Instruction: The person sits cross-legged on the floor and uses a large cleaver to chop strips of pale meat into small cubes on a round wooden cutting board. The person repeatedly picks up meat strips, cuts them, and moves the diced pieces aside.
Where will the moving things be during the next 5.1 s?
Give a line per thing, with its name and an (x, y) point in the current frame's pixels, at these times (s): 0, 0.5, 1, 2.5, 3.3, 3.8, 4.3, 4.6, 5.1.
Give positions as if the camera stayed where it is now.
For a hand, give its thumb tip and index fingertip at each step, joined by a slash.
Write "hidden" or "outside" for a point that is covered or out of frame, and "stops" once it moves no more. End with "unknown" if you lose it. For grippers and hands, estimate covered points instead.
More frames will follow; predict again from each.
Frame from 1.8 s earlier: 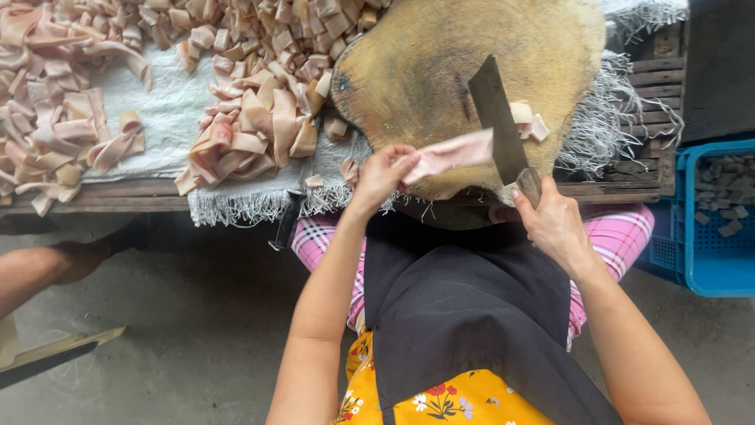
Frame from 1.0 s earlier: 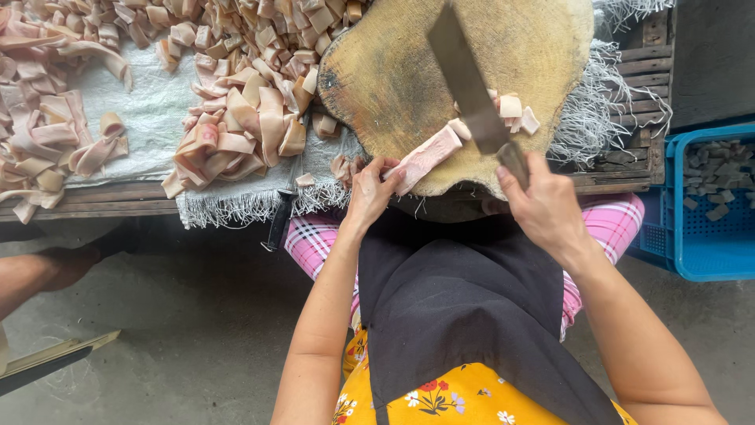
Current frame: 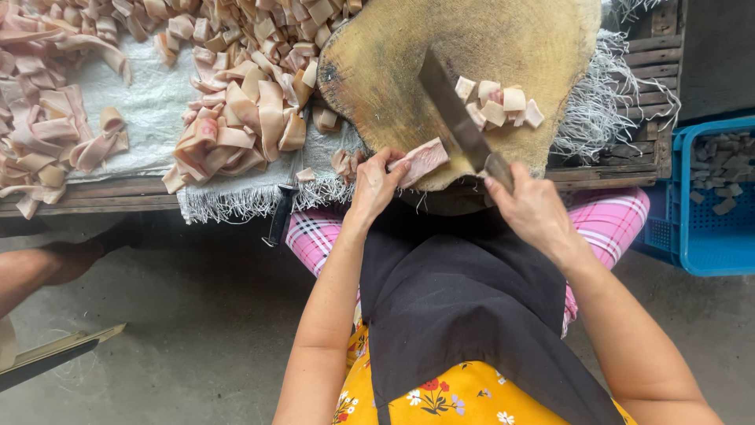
large cleaver: (460, 118) (450, 123) (441, 131) (478, 123) (499, 87) (475, 111) (457, 115) (518, 65) (493, 68)
pale meat strip: (242, 106) (242, 106) (242, 106) (236, 118) (437, 150) (430, 157) stops
bunch of diced meat cubes: (498, 104) (498, 104) (498, 104) (495, 106) (474, 94) stops
left hand: (407, 163)/(402, 157) (416, 158)/(410, 152) (420, 152)/(412, 147) (281, 140)/(262, 129) (401, 168)/(392, 161) (396, 176)/(392, 171) (394, 174)/(389, 169) (402, 169)/(395, 162) (408, 165)/(403, 160)
right hand: (489, 179)/(507, 169) (481, 181)/(499, 173) (472, 193)/(490, 183) (502, 183)/(517, 179) (519, 163)/(535, 155) (500, 170)/(519, 160) (487, 178)/(504, 165) (505, 161)/(525, 153) (498, 163)/(518, 152)

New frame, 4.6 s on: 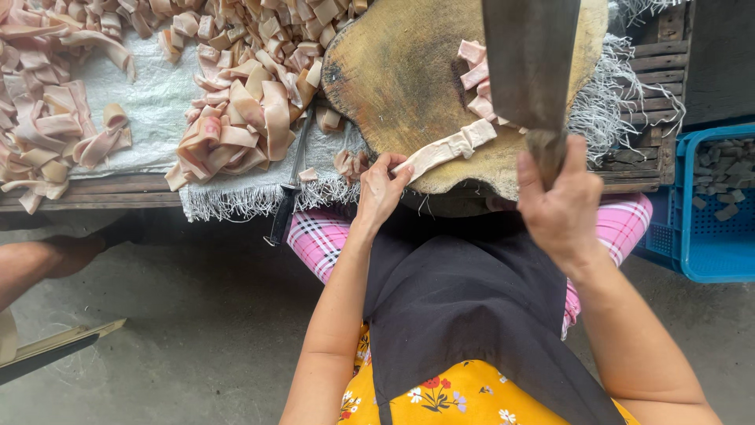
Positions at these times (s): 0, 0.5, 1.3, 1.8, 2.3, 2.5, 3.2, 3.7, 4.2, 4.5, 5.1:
large cleaver: (533, 65) (508, 68) (441, 127) (431, 134) (436, 107) (421, 173) (498, 108) (488, 96) (458, 104) (505, 46) (515, 56)
wide pink meat strip: (276, 118) (276, 118) (276, 118) (276, 118) (276, 118) (276, 108) (273, 145) (425, 139) (417, 147) (420, 146) (429, 147)
bunch of diced meat cubes: (481, 85) (481, 85) (481, 85) (481, 85) (481, 85) (481, 85) (525, 93) (507, 86) stops
left hand: (410, 167)/(403, 160) (417, 163)/(411, 158) (419, 160)/(415, 154) (416, 155)/(413, 149) (386, 153)/(377, 135) (301, 130)/(283, 118) (269, 144)/(280, 142) (394, 150)/(391, 146) (381, 159)/(379, 151) (389, 158)/(386, 151) (407, 157)/(402, 149)
right hand: (516, 163)/(537, 155) (509, 164)/(530, 154) (471, 191)/(488, 178) (461, 192)/(481, 179) (472, 198)/(485, 177) (465, 223)/(477, 207) (510, 173)/(529, 168) (506, 163)/(524, 153) (484, 165)/(501, 154) (501, 150)/(520, 136) (500, 162)/(518, 147)

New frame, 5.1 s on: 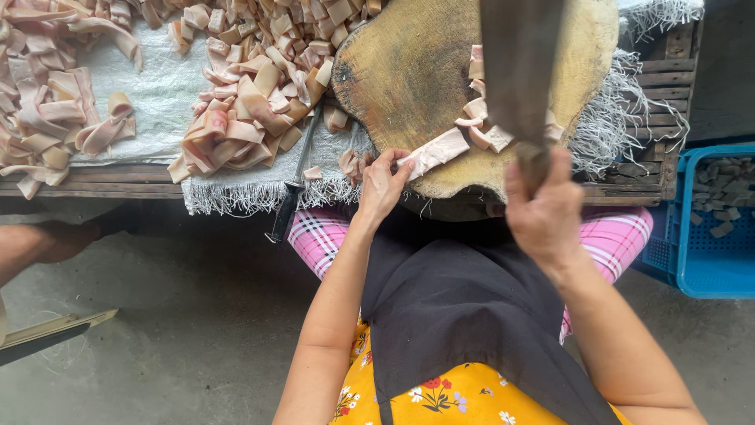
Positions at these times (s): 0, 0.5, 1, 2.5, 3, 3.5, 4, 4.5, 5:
large cleaver: (521, 68) (517, 71) (505, 71) (418, 148) (501, 111) (499, 108) (496, 104) (465, 76) (489, 67)
twisted pale meat strip: (256, 104) (256, 104) (256, 104) (256, 104) (256, 104) (251, 94) (439, 144) (429, 148) (429, 154)
bunch of diced meat cubes: (511, 97) (511, 97) (511, 97) (511, 97) (519, 81) (523, 87) stops
left hand: (410, 162)/(405, 154) (417, 162)/(413, 157) (422, 160)/(418, 155) (317, 126)/(311, 109) (325, 93)/(297, 81) (277, 103)/(279, 111) (422, 145)/(414, 163) (394, 161)/(389, 154) (402, 169)/(402, 163)
right hand: (504, 171)/(522, 157) (501, 177)/(522, 160) (510, 171)/(527, 159) (459, 212)/(472, 196) (513, 178)/(534, 175) (509, 176)/(531, 178) (509, 173)/(524, 172) (487, 169)/(508, 156) (488, 172)/(508, 156)

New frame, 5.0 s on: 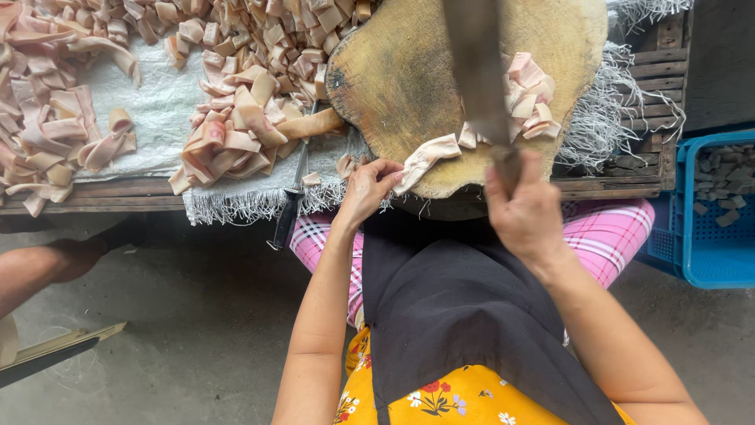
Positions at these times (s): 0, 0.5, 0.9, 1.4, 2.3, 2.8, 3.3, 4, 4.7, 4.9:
large cleaver: (481, 73) (484, 76) (473, 86) (463, 100) (426, 142) (449, 124) (497, 129) (494, 118) (457, 120) (492, 74)
tan-skinned meat strip: (310, 124) (310, 124) (310, 124) (310, 124) (310, 124) (310, 124) (301, 115) (420, 153) (406, 166) (415, 159)
bunch of diced meat cubes: (525, 97) (525, 97) (525, 97) (525, 97) (525, 97) (525, 97) (506, 91) (515, 98) stops
left hand: (400, 175)/(399, 169) (405, 172)/(406, 166) (410, 167)/(410, 160) (418, 164)/(415, 160) (411, 161)/(406, 148) (366, 155)/(363, 142) (298, 124)/(289, 113) (392, 153)/(389, 138) (375, 175)/(373, 167) (385, 171)/(384, 164)
right hand: (484, 177)/(503, 161) (488, 177)/(509, 161) (500, 172)/(517, 161) (492, 179)/(510, 167) (460, 197)/(478, 183) (484, 208)/(497, 195) (517, 194)/(536, 189) (514, 184)/(535, 173) (486, 181)/(504, 171) (505, 168)/(522, 156)

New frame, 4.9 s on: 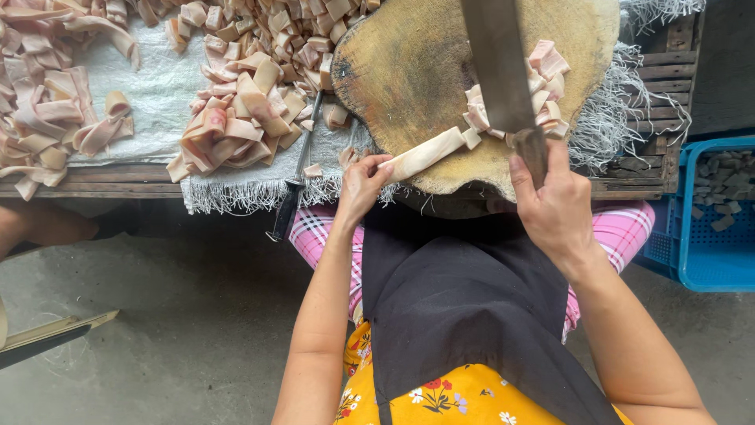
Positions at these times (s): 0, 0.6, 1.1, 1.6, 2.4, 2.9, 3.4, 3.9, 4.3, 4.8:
large cleaver: (503, 71) (497, 71) (493, 73) (491, 74) (445, 127) (436, 132) (426, 155) (494, 115) (489, 108) (513, 73)
long pale meat strip: (256, 103) (256, 103) (256, 103) (256, 103) (256, 103) (256, 103) (256, 103) (249, 101) (368, 138) (430, 150)
bunch of diced meat cubes: (538, 90) (538, 90) (538, 90) (538, 90) (538, 90) (538, 90) (538, 90) (484, 83) (521, 89) (521, 89)
left hand: (389, 167)/(389, 159) (402, 165)/(398, 159) (412, 161)/(405, 158) (419, 156)/(414, 154) (425, 154)/(421, 151) (426, 152)/(420, 142) (324, 145)/(308, 130) (262, 117)/(255, 110) (354, 149)/(362, 153) (395, 165)/(389, 158)
right hand: (512, 166)/(529, 154) (494, 174)/(512, 162) (495, 179)/(514, 165) (497, 178)/(518, 163) (475, 191)/(493, 182) (465, 190)/(485, 181) (470, 217)/(482, 200) (508, 181)/(531, 182) (505, 175)/(525, 178) (516, 159)/(537, 148)

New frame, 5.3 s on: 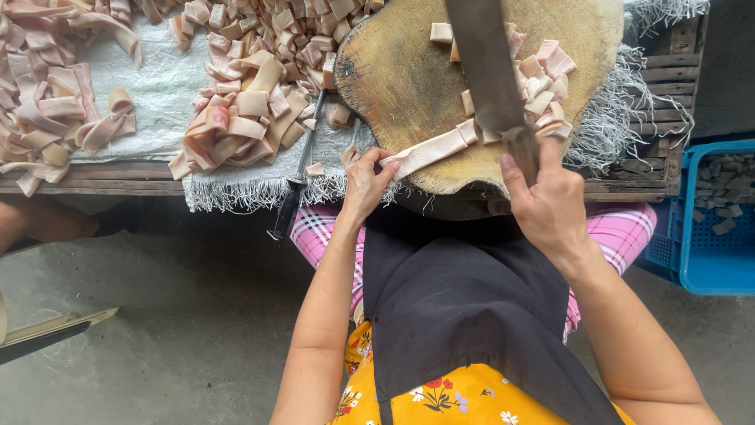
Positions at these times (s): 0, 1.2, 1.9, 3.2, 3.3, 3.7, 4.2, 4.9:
large cleaver: (488, 73) (448, 89) (438, 132) (604, 66) (649, 62) (558, 25) outside (554, 34)
bunch of diced meat cubes: (533, 87) (533, 87) (533, 87) (529, 80) (539, 70) outside outside outside
left hand: (397, 164)/(394, 160) (416, 162)/(412, 153) (419, 159)/(414, 154) (507, 169)/(482, 121) (537, 167)/(508, 110) (510, 59)/(512, 16) outside outside
right hand: (504, 165)/(520, 160) (473, 187)/(493, 176) (468, 195)/(487, 185) (600, 152)/(608, 154) (617, 151)/(639, 148) (538, 109)/(556, 106) outside (549, 115)/(572, 112)

